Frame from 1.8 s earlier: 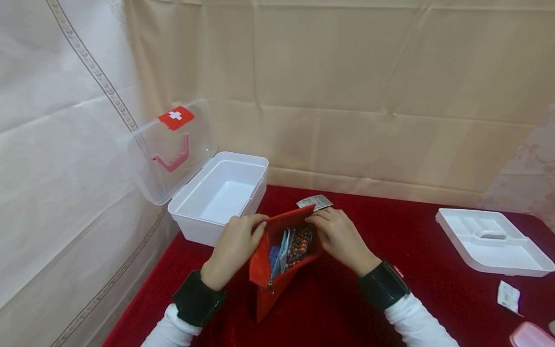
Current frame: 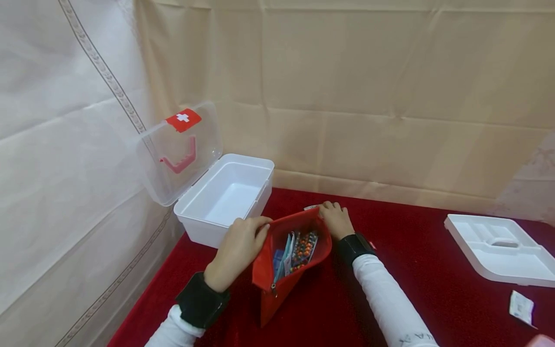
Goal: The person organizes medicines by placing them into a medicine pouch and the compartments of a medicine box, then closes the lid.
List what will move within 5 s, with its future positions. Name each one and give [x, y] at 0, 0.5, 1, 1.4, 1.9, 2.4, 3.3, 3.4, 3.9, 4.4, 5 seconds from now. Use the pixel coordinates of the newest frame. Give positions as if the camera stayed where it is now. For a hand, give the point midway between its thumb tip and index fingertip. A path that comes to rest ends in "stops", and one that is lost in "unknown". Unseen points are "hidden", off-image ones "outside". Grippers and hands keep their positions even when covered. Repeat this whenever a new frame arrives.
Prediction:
silver blister pack of yellow and dark capsules: [315, 206] [324, 212] [331, 205] [335, 209] [330, 224] [304, 251] [299, 255] [299, 255] [300, 256] [301, 255] [304, 247]
right hand: [319, 213] [327, 211] [342, 207] [346, 209] [340, 223] [312, 242] [303, 249] [303, 248] [303, 248] [302, 246] [330, 225]

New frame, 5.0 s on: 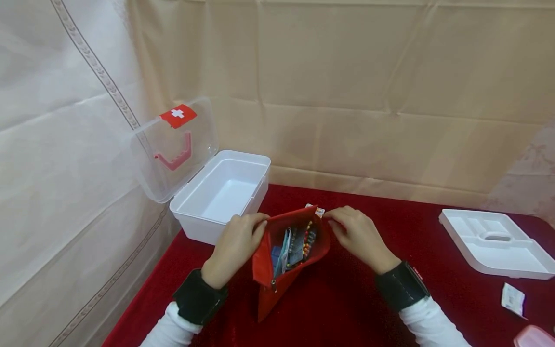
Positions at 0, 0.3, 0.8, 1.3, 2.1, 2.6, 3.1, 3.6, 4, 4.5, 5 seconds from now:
blister pack of orange and white capsules: [319, 211] [319, 211] [319, 211] [310, 206] [320, 210] [325, 220] [323, 221] [325, 221] [327, 216] [341, 215] [347, 214]
right hand: [326, 221] [331, 218] [317, 220] [310, 219] [319, 219] [322, 223] [330, 231] [335, 228] [343, 222] [357, 215] [363, 214]

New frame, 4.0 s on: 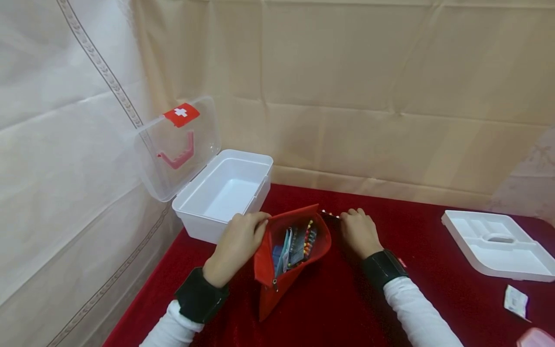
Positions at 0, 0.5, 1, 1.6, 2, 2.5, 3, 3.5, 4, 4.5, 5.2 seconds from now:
red zippered medicine pouch: [287, 259] [287, 259] [288, 259] [288, 260] [286, 260] [284, 259] [284, 258] [285, 259] [289, 258] [288, 258] [291, 274]
blister pack of orange and white capsules: [330, 216] [344, 215] [351, 215] [314, 236] [302, 248] [297, 250] stops
left hand: [273, 222] [273, 222] [273, 222] [273, 222] [272, 222] [272, 222] [273, 222] [273, 222] [272, 222] [272, 224] [282, 239]
right hand: [345, 223] [359, 216] [366, 215] [329, 227] [313, 233] [304, 235] [301, 238] [297, 239] [326, 214] [310, 219] [309, 243]

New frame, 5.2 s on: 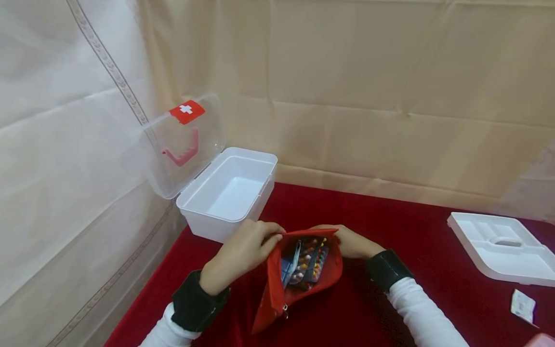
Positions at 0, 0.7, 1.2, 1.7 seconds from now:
red zippered medicine pouch: [295, 274] [291, 269] [288, 264] hidden
left hand: [286, 238] [270, 237] [263, 275] unknown
right hand: [313, 243] [319, 232] [319, 224] unknown

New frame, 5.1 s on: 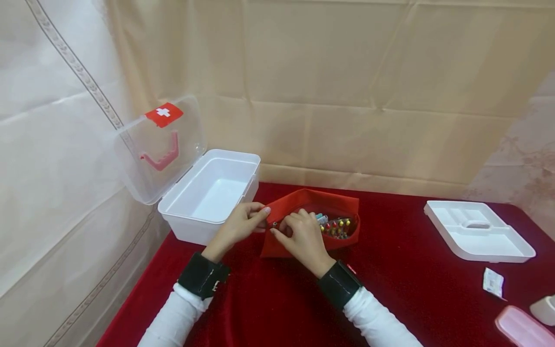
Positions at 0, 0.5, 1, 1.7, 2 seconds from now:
right hand: [278, 232] [282, 230] [285, 232] [297, 229] unknown

